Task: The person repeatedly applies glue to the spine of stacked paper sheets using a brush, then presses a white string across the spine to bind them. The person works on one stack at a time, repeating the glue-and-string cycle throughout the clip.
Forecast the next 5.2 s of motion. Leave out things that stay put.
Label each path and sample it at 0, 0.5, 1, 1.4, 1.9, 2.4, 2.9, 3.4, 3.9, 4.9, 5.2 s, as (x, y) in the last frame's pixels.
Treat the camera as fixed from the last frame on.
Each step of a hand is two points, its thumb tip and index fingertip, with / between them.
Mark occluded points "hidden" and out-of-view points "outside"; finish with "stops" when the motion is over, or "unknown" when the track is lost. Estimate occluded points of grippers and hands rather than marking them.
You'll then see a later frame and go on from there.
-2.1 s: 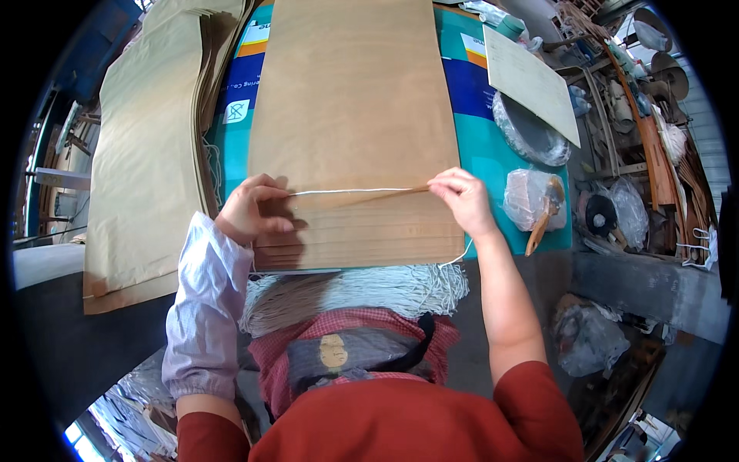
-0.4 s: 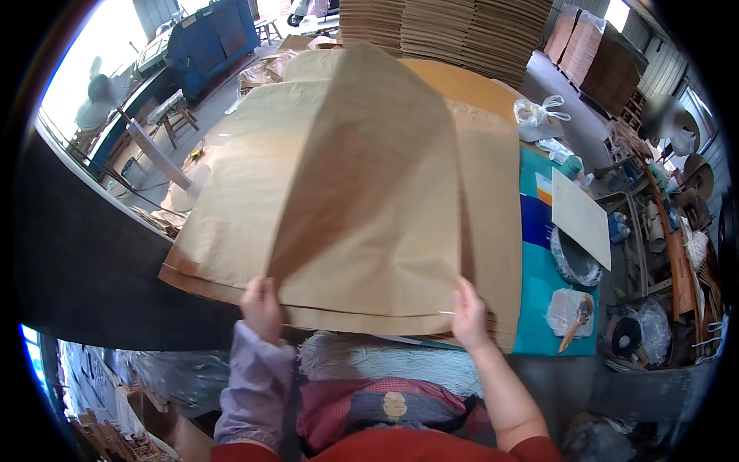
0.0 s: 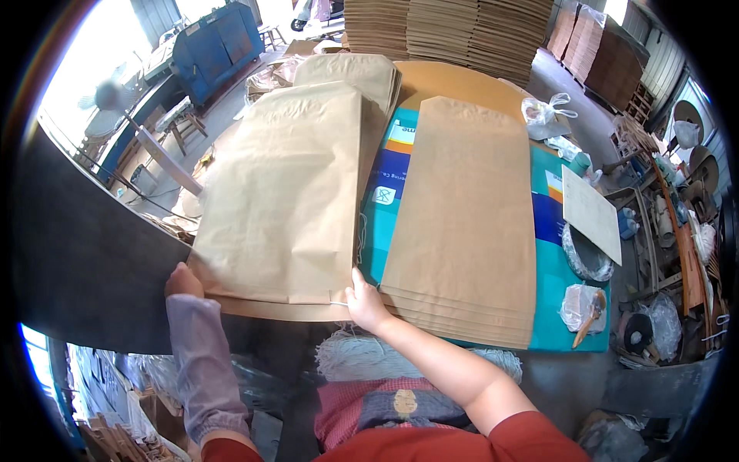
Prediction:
wooden-handled glue brush: (590, 318) (590, 318) (578, 315) (445, 267) (523, 285) (589, 308) stops
brown paper bag: (464, 196) (464, 196) (464, 196) (464, 196) (464, 196) (464, 196) (464, 196) (464, 196) (471, 215) (468, 208) (470, 214)
white string: hidden hidden hidden (421, 335) (417, 337) (394, 354) (468, 284) (464, 288) (465, 289) (518, 303) (530, 306)
left hand: (193, 266)/(189, 269) (318, 323)/(321, 320) (388, 371)/(386, 369) (395, 315)/(397, 303) (393, 311)/(394, 301) (406, 348)/(403, 352) (395, 272)/(395, 268) (400, 274)/(408, 266) (400, 282)/(413, 276) (399, 266)/(397, 254) (434, 301)/(418, 263)
right hand: (347, 287)/(354, 263) (566, 325)/(562, 315) (572, 309)/(575, 312) (441, 262)/(445, 269) (520, 275)/(525, 284) (541, 343)/(543, 327) (535, 302)/(535, 299) (522, 306)/(531, 305) (519, 305)/(535, 306) (511, 286)/(518, 272) (470, 303)/(496, 276)

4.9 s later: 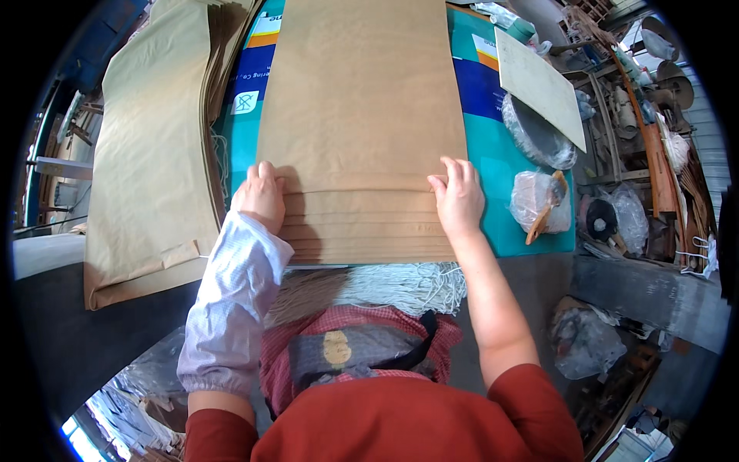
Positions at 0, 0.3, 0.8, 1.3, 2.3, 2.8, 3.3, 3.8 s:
wooden-handled glue brush: (546, 206) (546, 206) (546, 206) (546, 206) (551, 208) (567, 145) (582, 136) (324, 198)
brown paper bag: (361, 87) (363, 94) (368, 81) (275, 103) (152, 149) stops
white string: (449, 197) (467, 200) (457, 183) (411, 227) (237, 259) stops
left hand: (280, 182)/(274, 168) (331, 215)/(301, 172) (284, 192)/(262, 165) (198, 242)/(203, 244) (307, 304)/(304, 299) (303, 305)/(302, 305) (300, 305)/(299, 305) (282, 253)/(282, 240)
right hand: (435, 177)/(441, 159) (382, 207)/(410, 167) (464, 183)/(470, 164) (421, 205)/(419, 192) (551, 229)/(548, 213) (562, 136)/(564, 142) (574, 130)/(576, 137) (326, 207)/(321, 191)

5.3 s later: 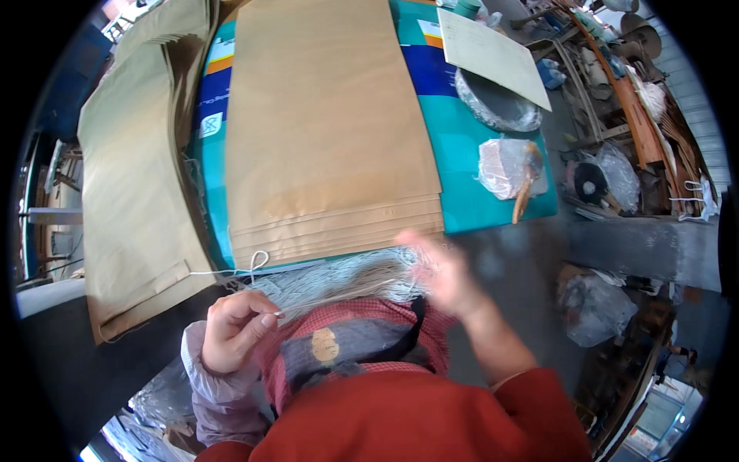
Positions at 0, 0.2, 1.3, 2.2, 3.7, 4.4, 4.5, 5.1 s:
wooden-handled glue brush: (527, 180) (527, 180) (527, 180) (527, 180) (527, 180) (392, 194) (316, 190) (403, 171)
brown paper bag: (327, 106) (327, 106) (323, 98) (326, 89) (135, 185) stops
white string: (281, 314) (322, 286) (335, 190) (472, 209) (206, 278) stops
white string: hidden hidden hidden hidden hidden (312, 283) (306, 268) (306, 258)
left hand: (270, 311)/(272, 314) (236, 286)/(237, 284) (265, 223)/(271, 202) (276, 208)/(241, 184) (151, 302)/(149, 303) (273, 290)/(272, 288) (266, 269)/(264, 263) (267, 256)/(265, 240)
right hand: (420, 266)/(412, 248) (403, 283)/(395, 281) (409, 185)/(410, 177) (415, 178)/(443, 154) (428, 225)/(417, 217) (386, 183)/(385, 186) (307, 183)/(312, 192) (395, 159)/(406, 168)

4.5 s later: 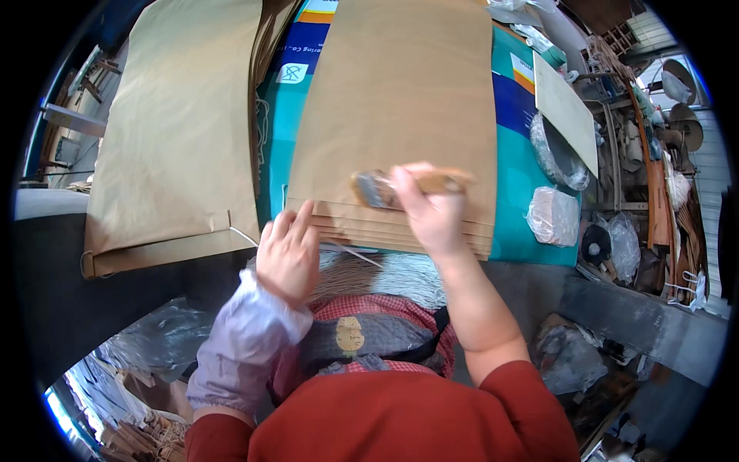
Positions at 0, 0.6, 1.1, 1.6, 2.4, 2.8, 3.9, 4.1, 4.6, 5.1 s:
wooden-handled glue brush: (410, 185) (474, 191) (562, 227) stops
brown paper bag: (398, 98) (398, 98) (398, 98) (398, 98) (401, 94) (399, 89) (413, 102) (411, 100) (248, 91) (173, 113)
white string: (356, 254) (351, 242) (369, 251) (414, 223) (414, 191) hidden hidden (326, 253) (364, 226) (248, 251)
left hand: (312, 243)/(312, 237) (311, 230)/(312, 212) (322, 241)/(319, 245) (287, 203)/(289, 198) (311, 189)/(329, 176) (316, 178)/(315, 170) (305, 179)/(285, 166) (322, 196)/(316, 208) (158, 262)/(164, 263) (93, 247)/(93, 248)
right hand: (402, 174)/(401, 184) (468, 177)/(475, 188) (556, 238)/(559, 222) (498, 242)/(494, 236) (473, 208)/(489, 197) (461, 193)/(464, 192) (515, 216)/(515, 194) (505, 222)/(504, 207) (375, 203)/(372, 188) (259, 223)/(256, 199)

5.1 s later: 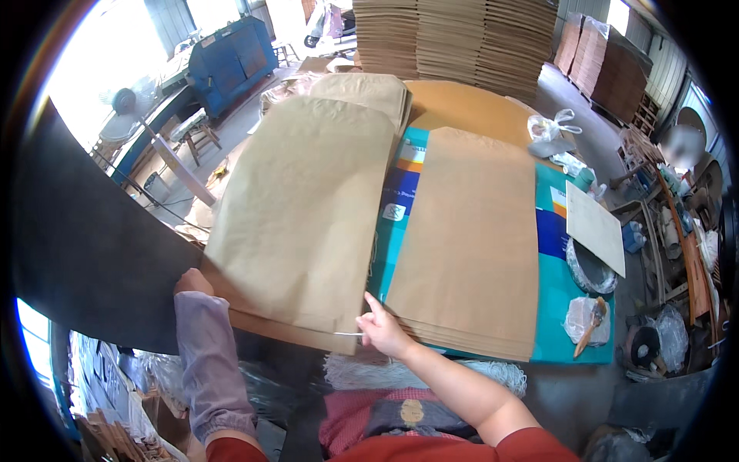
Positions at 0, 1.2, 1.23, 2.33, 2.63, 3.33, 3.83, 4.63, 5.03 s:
wooden-handled glue brush: (590, 326) (590, 326) (590, 326) (615, 275) (588, 295) (455, 312) (532, 320) (591, 329) (591, 329)
white string: hidden hidden hidden hidden hidden (432, 356) (436, 362) (458, 372) (473, 318)
left hand: (199, 281)/(198, 282) (290, 309)/(285, 294) (319, 316)/(316, 300) (384, 383)/(381, 378) (386, 383)/(384, 379) (405, 348)/(406, 335) (399, 347)/(402, 334) (390, 351)/(393, 350) (402, 301)/(402, 298)
right hand: (362, 316)/(361, 299) (521, 353)/(516, 343) (550, 337)/(548, 329) (613, 268)/(615, 274) (595, 289)/(594, 291) (451, 311)/(452, 310) (533, 315)/(535, 318) (509, 389)/(504, 386) (528, 329)/(531, 329)

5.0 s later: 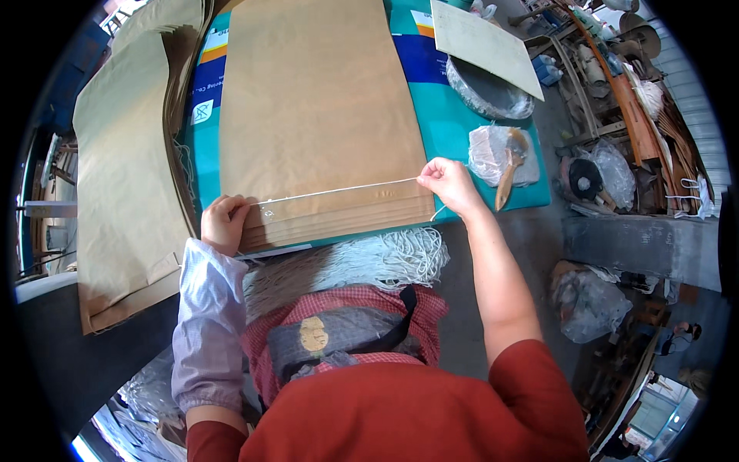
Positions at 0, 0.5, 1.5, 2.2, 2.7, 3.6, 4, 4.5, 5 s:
wooden-handled glue brush: (510, 167) (510, 167) (510, 167) (510, 167) (510, 167) (510, 167) (514, 168) (392, 187) (352, 173)
brown paper bag: (318, 98) (318, 98) (312, 97) (316, 90) (314, 98) (122, 177) (101, 193) stops
white string: (337, 189) (339, 190) (441, 225) (448, 216) (453, 209) (218, 270) (200, 262) stops
white string: hidden hidden hidden hidden hidden hidden hidden (270, 274) (301, 250)
left hand: (245, 207)/(244, 203) (246, 209)/(242, 202) (260, 211)/(257, 200) (275, 214)/(237, 187) (259, 225)/(258, 234) (79, 301)/(77, 305) (280, 305)/(281, 300) (284, 299)/(280, 293) (263, 252)/(263, 229)
right hand: (420, 180)/(426, 179) (421, 180)/(428, 177) (399, 173)/(404, 174) (412, 176)/(438, 154) (454, 192)/(447, 171) (241, 296)/(225, 265) (521, 183)/(513, 164) (388, 176)/(390, 182) (349, 163)/(359, 171)

